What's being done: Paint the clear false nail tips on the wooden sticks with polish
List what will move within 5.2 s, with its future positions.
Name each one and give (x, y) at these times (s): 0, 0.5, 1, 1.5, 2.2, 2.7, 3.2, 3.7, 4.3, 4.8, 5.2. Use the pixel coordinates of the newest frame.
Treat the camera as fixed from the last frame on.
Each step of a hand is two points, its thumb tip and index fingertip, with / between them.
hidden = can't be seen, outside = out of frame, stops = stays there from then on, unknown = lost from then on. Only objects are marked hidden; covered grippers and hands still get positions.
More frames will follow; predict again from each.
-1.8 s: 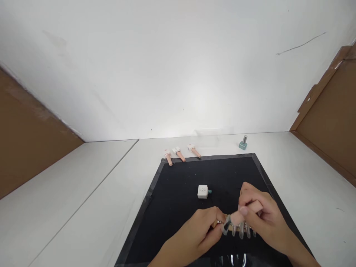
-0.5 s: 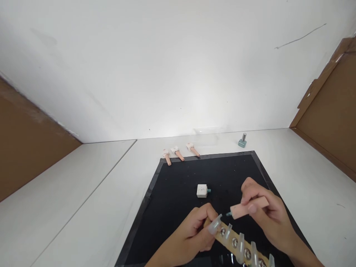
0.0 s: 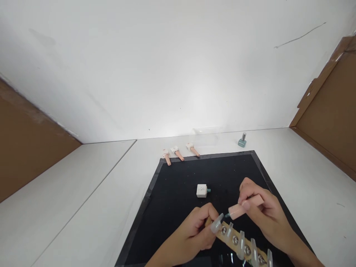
wooden stand with clear nail tips: (240, 243) (229, 200) (235, 201) (238, 214) (233, 217) stops
pink polish brush cap: (245, 207) (255, 172) (265, 164) (264, 166) (254, 178) (235, 196) (234, 198) (229, 200) (233, 206) (232, 206) (231, 202)
white square polish bottle: (202, 191) (202, 191) (202, 191) (202, 191) (202, 191) (203, 193) (206, 196) (209, 200) (212, 203) (208, 204) (208, 202)
left hand: (220, 223)/(211, 234) (211, 206)/(212, 213) (228, 209)/(225, 209) (238, 229)/(228, 218) (197, 229)/(192, 221) (202, 211)/(204, 198) (206, 219)/(206, 200) (209, 218)/(210, 202) (215, 220)/(213, 206) (215, 221)/(210, 210) (214, 217)/(209, 208)
right hand: (240, 197)/(241, 211) (256, 166)/(252, 170) (262, 158)/(264, 163) (262, 160)/(263, 164) (251, 170)/(251, 174) (231, 193)/(234, 191) (232, 196)/(234, 195) (228, 201)/(226, 199) (227, 197)/(240, 215) (226, 205)/(229, 211) (233, 203)/(230, 205)

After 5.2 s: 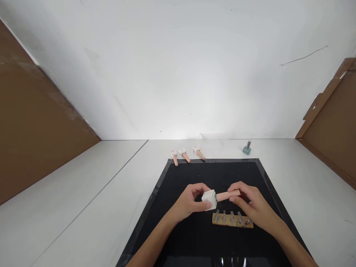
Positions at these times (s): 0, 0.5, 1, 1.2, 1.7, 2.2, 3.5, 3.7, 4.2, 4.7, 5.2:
pink polish brush cap: (228, 195) (230, 194) (229, 192) (229, 191) (227, 188) (227, 186) (228, 185) (227, 184) (230, 180) (247, 175) (247, 179)
white square polish bottle: (209, 200) (212, 198) (212, 197) (212, 197) (210, 194) (210, 195) (210, 194) (209, 193) (209, 191) (204, 181) (202, 180)
left hand: (214, 204)/(210, 200) (217, 202)/(213, 198) (216, 201)/(213, 197) (216, 199)/(213, 196) (214, 196)/(211, 193) (213, 195)/(210, 194) (214, 194)/(210, 193) (214, 193)/(209, 191) (213, 190)/(208, 190) (205, 184)/(206, 177) (207, 178)/(205, 176)
right hand: (229, 195)/(227, 197) (230, 189)/(231, 198) (230, 187)/(233, 196) (229, 187)/(230, 194) (229, 186)/(226, 193) (230, 183)/(225, 192) (230, 179)/(233, 190) (230, 182)/(226, 184) (235, 175)/(231, 183) (253, 172)/(247, 173) (254, 179)/(252, 181)

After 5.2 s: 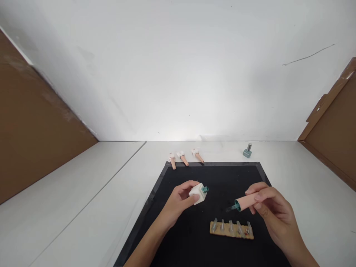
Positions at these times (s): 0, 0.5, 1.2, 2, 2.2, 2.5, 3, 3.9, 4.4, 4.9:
pink polish brush cap: (249, 200) (231, 201) (220, 210) (221, 206) (222, 212) (220, 210) (222, 208) (242, 199) (245, 200) (248, 190)
white square polish bottle: (197, 194) (191, 202) (198, 211) (201, 203) (202, 210) (200, 205) (200, 206) (198, 194) stops
left hand: (202, 194)/(202, 189) (192, 201)/(199, 201) (201, 209)/(206, 210) (205, 204)/(206, 200) (207, 208)/(208, 204) (203, 205)/(206, 198) (203, 203)/(205, 197) (200, 194)/(200, 188) (197, 206)/(203, 186) (209, 249)/(218, 200)
right hand: (257, 200)/(254, 203) (242, 201)/(235, 209) (233, 209)/(222, 220) (228, 211)/(215, 204) (229, 210)/(215, 211) (227, 213)/(216, 207) (226, 202)/(216, 207) (250, 201)/(240, 201) (253, 200)/(243, 199) (256, 191)/(247, 187)

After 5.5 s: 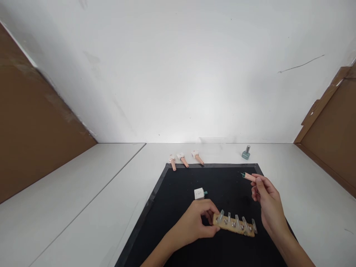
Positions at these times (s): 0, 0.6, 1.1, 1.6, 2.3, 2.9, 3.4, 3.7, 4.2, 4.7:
wooden stand with clear nail tips: (234, 225) (231, 214) (227, 217) (224, 220) (224, 219) (225, 218) (226, 221) (224, 222) (227, 232) (226, 233)
pink polish brush cap: (252, 179) (241, 185) (245, 181) (241, 212) (239, 209) (238, 211) (240, 207) (247, 196) (240, 214) (241, 210)
left hand: (217, 229)/(218, 221) (224, 218)/(215, 210) (222, 215)/(214, 218) (222, 224)/(216, 226) (220, 224)/(217, 226) (221, 226)/(218, 226) (220, 229)/(218, 228) (220, 227)/(215, 226) (221, 234)/(217, 227) (224, 234)/(216, 228)
right hand: (255, 175)/(252, 175) (242, 181)/(238, 183) (246, 178)/(243, 180) (238, 208)/(236, 214) (233, 206)/(235, 211) (233, 210)/(237, 215) (236, 203)/(238, 211) (251, 197)/(246, 201) (237, 210)/(234, 220) (235, 201)/(238, 217)

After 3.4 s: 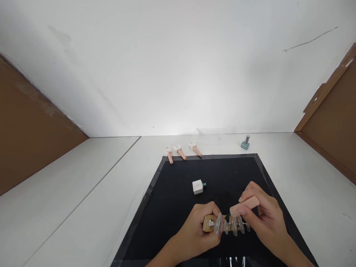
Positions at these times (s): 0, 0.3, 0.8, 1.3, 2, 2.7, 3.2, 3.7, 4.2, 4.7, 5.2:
wooden stand with clear nail tips: (227, 223) (225, 225) (228, 238) (227, 240) (225, 239) (225, 238) (226, 236) (226, 236) (228, 237) (229, 229) (230, 229)
pink polish brush cap: (244, 207) (254, 193) (244, 215) (246, 210) (248, 207) (247, 210) (247, 210) (247, 216) (248, 217) (248, 221) (247, 221)
left hand: (220, 228)/(218, 228) (220, 226)/(215, 225) (221, 235)/(216, 226) (225, 235)/(215, 227) (226, 234)/(213, 227) (227, 231)/(213, 225) (227, 230)/(214, 224) (225, 227)/(214, 225) (226, 233)/(215, 228) (222, 239)/(219, 233) (224, 238)/(220, 233)
right hand: (240, 203)/(241, 211) (260, 196)/(252, 200) (241, 212)/(237, 222) (238, 199)/(242, 217) (242, 199)/(245, 215) (242, 202)/(241, 216) (241, 203)/(243, 218) (244, 213)/(240, 219) (242, 209)/(243, 220) (240, 209)/(251, 226) (236, 210)/(250, 227)

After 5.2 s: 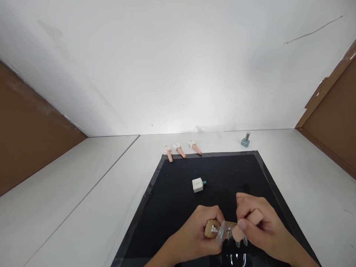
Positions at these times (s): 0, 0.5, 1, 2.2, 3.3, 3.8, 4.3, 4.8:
wooden stand with clear nail tips: (229, 231) (229, 231) (223, 235) (223, 232) (223, 231) (223, 233) stops
pink polish brush cap: (247, 225) (246, 220) (245, 212) (250, 213) (242, 207) (244, 203) (244, 211) (238, 218)
left hand: (222, 240)/(219, 235) (222, 242)/(219, 237) (220, 236)/(214, 234) (218, 232)/(212, 230) (219, 231)/(214, 230) (222, 227)/(210, 223) (215, 227)/(207, 223) (216, 224)/(207, 222)
right hand: (235, 212)/(250, 231) (234, 210)/(247, 228) (249, 208)/(241, 215) (250, 214)/(244, 223) (240, 206)/(238, 224) (244, 205)/(236, 215) (246, 211)/(234, 211) (240, 218)/(230, 216)

